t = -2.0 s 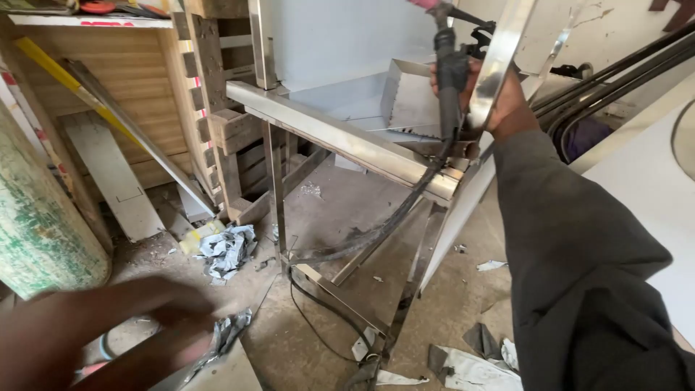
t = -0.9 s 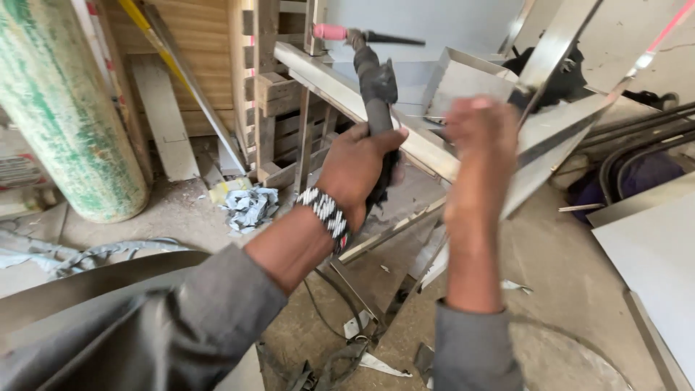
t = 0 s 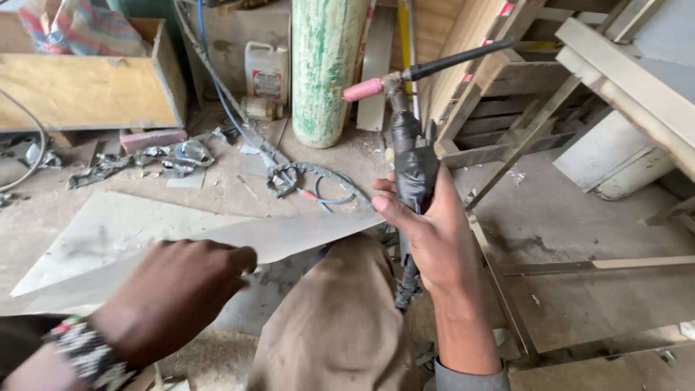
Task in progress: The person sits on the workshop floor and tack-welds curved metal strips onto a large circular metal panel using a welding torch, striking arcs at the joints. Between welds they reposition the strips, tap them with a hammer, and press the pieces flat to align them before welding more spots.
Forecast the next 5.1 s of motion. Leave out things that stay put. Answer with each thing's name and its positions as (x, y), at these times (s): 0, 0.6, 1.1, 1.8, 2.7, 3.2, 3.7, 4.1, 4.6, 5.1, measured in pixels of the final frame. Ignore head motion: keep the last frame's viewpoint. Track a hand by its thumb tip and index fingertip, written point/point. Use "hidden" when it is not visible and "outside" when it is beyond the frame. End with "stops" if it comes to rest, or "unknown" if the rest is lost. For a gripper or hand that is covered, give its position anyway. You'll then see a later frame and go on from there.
black welding torch with pink nozzle: (413, 168) (438, 68) (242, 7) (191, 26) (141, 40) (142, 37) (368, 162) (200, 207) (163, 208) (155, 207)
large circular metal panel with a slit: (255, 248) (250, 209) (225, 226) (238, 230) (225, 233) (215, 223) (215, 225) (203, 224) (183, 220) (179, 219)
left hand: (247, 285)/(236, 281) (204, 83)/(196, 87) (104, 151)/(94, 171) (134, 166)/(131, 147) (76, 106)/(38, 142) (147, 102)/(100, 99) (142, 114)/(124, 121) (131, 121)/(100, 128) (118, 120)/(76, 129) (117, 123)/(74, 133)
right hand: (378, 198)/(398, 161) (401, 87)/(421, 63) (223, 33)/(231, 8) (172, 53)/(190, 15) (117, 64)/(146, 35) (120, 60)/(146, 32) (371, 194)/(353, 192) (205, 209)/(219, 164) (163, 211)/(192, 162) (152, 213)/(187, 162)

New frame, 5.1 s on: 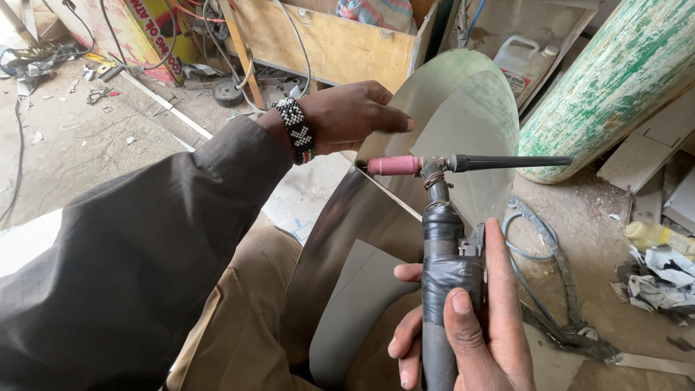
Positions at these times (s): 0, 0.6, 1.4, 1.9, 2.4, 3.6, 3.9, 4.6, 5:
black welding torch with pink nozzle: (447, 272) (439, 270) outside (656, 51) hidden outside outside outside outside
large circular metal panel with a slit: (397, 228) (394, 232) (487, 284) (517, 297) (573, 283) (578, 256) (573, 244) (567, 235) (567, 234)
left hand: (415, 123)/(374, 122) (396, 131)/(373, 133) (541, 128)/(464, 140) (436, 350)/(420, 264) (497, 174)/(463, 185) (624, 176)/(593, 127) (624, 157)/(589, 113) (621, 149)/(592, 103) (616, 149)/(592, 102)
right hand: (462, 300)/(498, 220) (449, 296)/(491, 219) (615, 169)/(677, 148) (581, 93)/(607, 75) unknown

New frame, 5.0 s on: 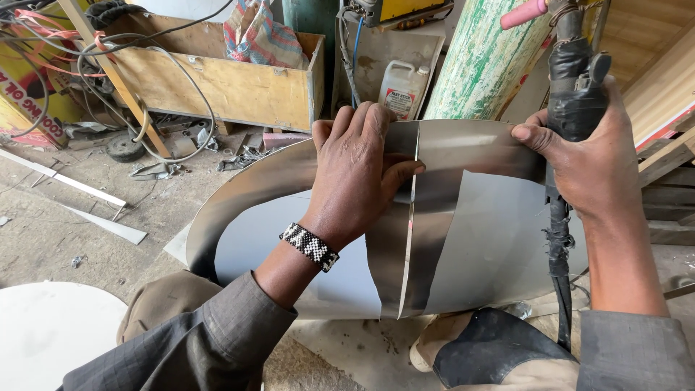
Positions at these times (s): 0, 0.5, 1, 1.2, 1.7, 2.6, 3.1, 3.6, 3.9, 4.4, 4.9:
black welding torch with pink nozzle: (576, 100) (576, 99) (588, 92) (588, 79) (496, 64) (442, 46) (433, 46) (483, 181) (396, 207) (468, 248) (399, 240)
large circular metal panel with a slit: (408, 234) (408, 232) (409, 229) (408, 236) (376, 283) (356, 264) (358, 259) (358, 245) (330, 229) (394, 240) (349, 214)
left hand: (420, 163)/(391, 133) (421, 164)/(392, 130) (420, 155)/(391, 128) (408, 158)/(376, 153) (394, 209)/(379, 157) (381, 96)/(338, 128) (409, 116)/(407, 123) (388, 117)/(364, 103) (381, 103)/(383, 116) (427, 127)/(418, 120) (360, 103)/(364, 114)
right hand: (513, 123)/(558, 90) (514, 122)/(560, 89) (525, 114)/(577, 83) (526, 107)/(575, 70) (452, 94)/(474, 44) (401, 65)/(421, 33) (400, 66)/(409, 34) (437, 175)/(460, 159) (351, 203)/(384, 195) (417, 239)/(475, 228) (357, 237)/(420, 220)

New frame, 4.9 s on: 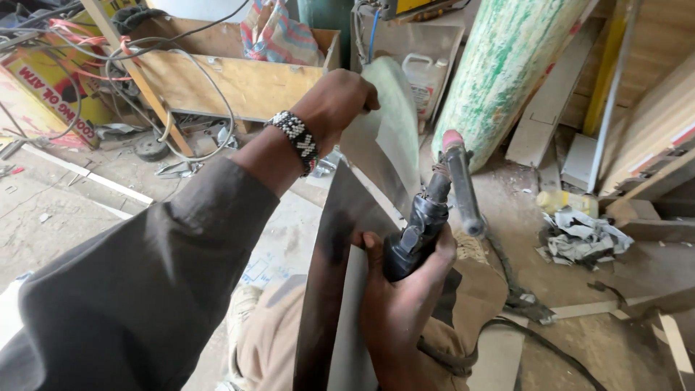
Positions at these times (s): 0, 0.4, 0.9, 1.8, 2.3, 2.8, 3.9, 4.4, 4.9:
black welding torch with pink nozzle: (415, 239) (394, 262) (350, 359) (362, 325) (281, 347) (179, 375) (206, 371) (198, 372) (323, 303)
large circular metal panel with a slit: (364, 212) (345, 224) (349, 220) (347, 204) (323, 207) (261, 232) (247, 221) (247, 226) (222, 226)
left hand: (375, 98)/(379, 109) (332, 97)/(336, 110) (348, 101)/(352, 101) (364, 104)/(380, 121) (299, 105)/(301, 114) (279, 99)/(276, 117) (189, 220)/(220, 111) (205, 258)/(216, 114) (181, 262)/(179, 127)
right hand: (371, 236)/(437, 218) (349, 271)/(396, 249) (306, 388)/(392, 326) (320, 336)/(379, 302) unknown

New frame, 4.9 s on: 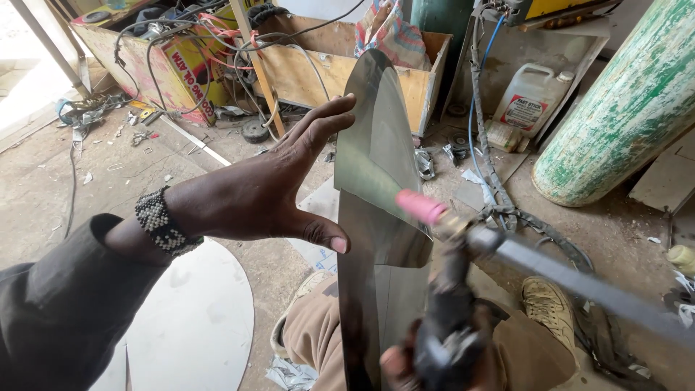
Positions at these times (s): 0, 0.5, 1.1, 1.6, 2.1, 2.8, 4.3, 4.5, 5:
black welding torch with pink nozzle: (448, 320) (479, 290) (428, 291) (427, 289) (422, 287) (419, 285) (469, 285) (432, 286) (419, 289)
large circular metal panel with a slit: (382, 223) (379, 220) (372, 224) stops
left hand: (341, 251)/(356, 118) (333, 248)/(353, 113) (329, 246)/(346, 110) stops
right hand: (446, 331)/(462, 341) (500, 315)/(543, 251) (447, 315)/(477, 252) (443, 316)/(476, 251) (438, 308)/(473, 249) (437, 310)/(465, 250) (487, 314)/(537, 250) (449, 317)/(484, 251) (430, 316)/(468, 253)

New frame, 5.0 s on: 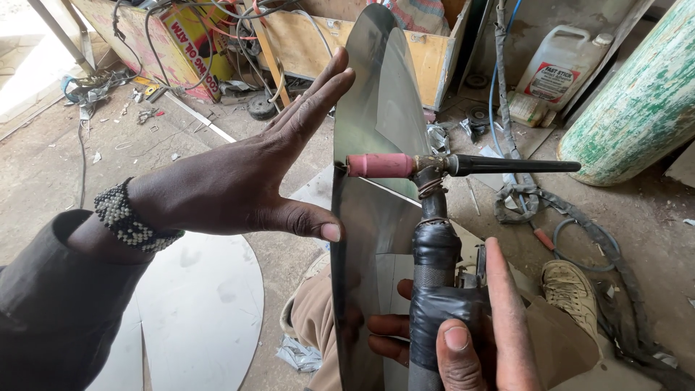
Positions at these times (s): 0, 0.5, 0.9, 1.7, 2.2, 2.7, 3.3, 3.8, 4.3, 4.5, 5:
black welding torch with pink nozzle: (440, 291) (441, 293) (441, 292) (444, 297) (443, 290) (444, 294) (446, 296) (444, 294) (471, 299) (479, 302) (501, 307)
large circular metal panel with a slit: (382, 212) (383, 211) (383, 211) (385, 214) (384, 211) (385, 213) (386, 212) (388, 210) (407, 213) (415, 211) (427, 224)
left hand: (333, 239)/(347, 69) (334, 241)/(348, 70) (333, 240)/(350, 71) (336, 242)/(352, 72) (335, 238)/(352, 68) (335, 240)/(355, 71) (338, 235)/(357, 68) (339, 237)/(360, 70) (363, 239)/(374, 54) (375, 235)/(388, 43) (440, 239)/(402, 280)
right hand: (456, 332)/(498, 247) (453, 328)/(508, 247) (451, 328)/(507, 247) (450, 329)/(495, 249) (459, 330)/(501, 248) (450, 329)/(503, 250) (453, 326)/(507, 249) (454, 328)/(504, 249) (480, 340)/(524, 271) (487, 344)/(531, 286) (514, 349)/(540, 289)

